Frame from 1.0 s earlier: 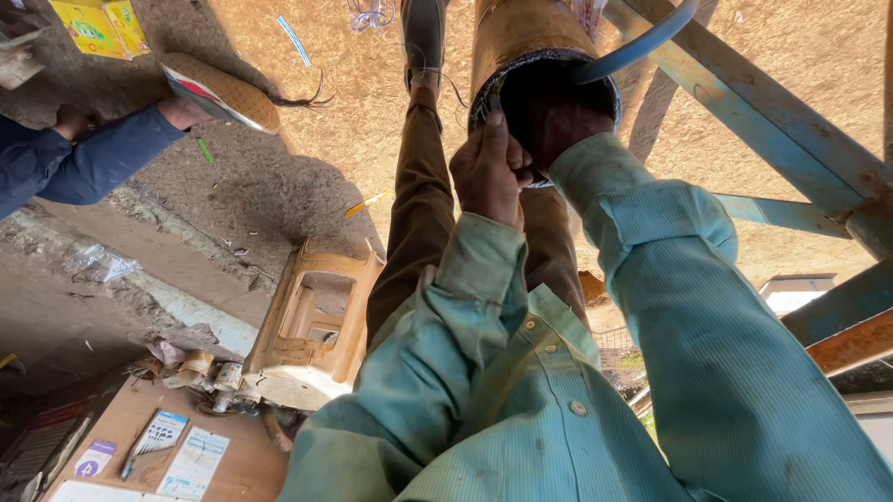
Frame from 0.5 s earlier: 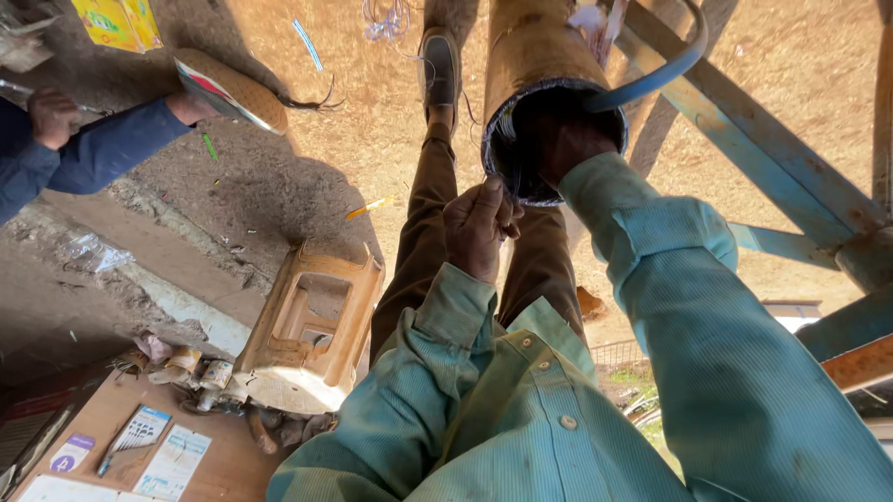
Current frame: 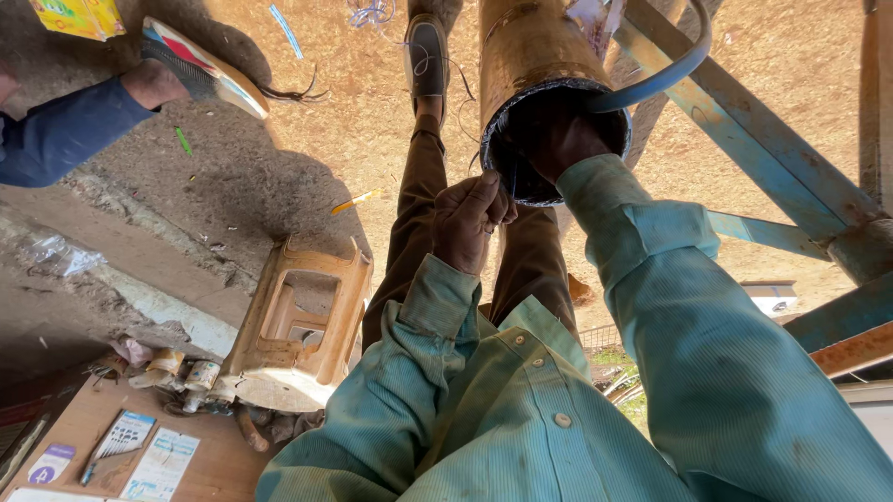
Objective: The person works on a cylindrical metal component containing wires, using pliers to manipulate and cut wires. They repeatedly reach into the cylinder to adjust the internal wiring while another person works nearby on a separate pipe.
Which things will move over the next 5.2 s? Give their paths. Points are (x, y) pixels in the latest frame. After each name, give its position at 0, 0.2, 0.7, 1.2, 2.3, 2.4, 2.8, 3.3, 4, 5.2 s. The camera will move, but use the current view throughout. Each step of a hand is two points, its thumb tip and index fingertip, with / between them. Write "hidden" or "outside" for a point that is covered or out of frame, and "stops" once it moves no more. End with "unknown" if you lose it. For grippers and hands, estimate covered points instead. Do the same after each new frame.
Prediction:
thin blue binding wire: (508, 179) (513, 181) (520, 196) (528, 196) (525, 174) (506, 166) (480, 147) (477, 143) (500, 175) (469, 146)
left hand: (488, 173)/(490, 217) (492, 169)/(495, 212) (533, 241)/(534, 231) (551, 246)/(550, 242) (488, 159)/(487, 158) (484, 170)/(485, 159) (466, 144)/(473, 173) (476, 144)/(483, 171) (499, 169)/(492, 201) (460, 203)/(461, 199)
right hand: (519, 129)/(537, 109) (512, 128)/(531, 104) (536, 181)/(533, 177) (520, 169)/(520, 176) (532, 114)/(534, 85) (543, 99)/(533, 83) (528, 119)/(528, 120) (516, 117)/(523, 130) (513, 138)/(528, 136) (465, 184)/(450, 183)

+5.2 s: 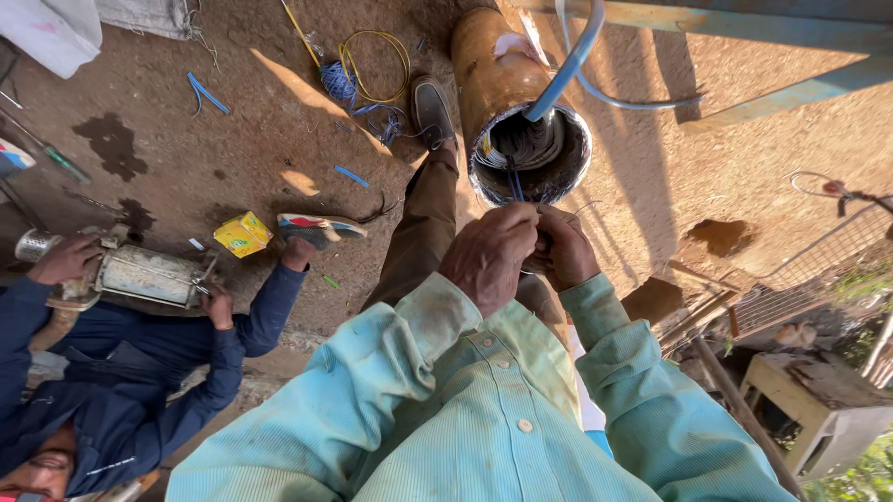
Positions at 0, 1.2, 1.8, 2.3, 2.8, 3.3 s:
thin blue binding wire: (515, 187) (504, 190) (488, 215) (491, 217) (495, 218) (524, 208)
left hand: (528, 240)/(528, 235) (511, 206)/(505, 227) (493, 136)/(486, 138) (480, 144)/(476, 145) (471, 148)/(467, 152) (472, 171)/(468, 178)
right hand: (535, 215)/(521, 222) (520, 210)/(506, 211) (502, 235)/(488, 232) (574, 170)/(550, 197) (570, 224)/(553, 255) (588, 220)/(564, 244)

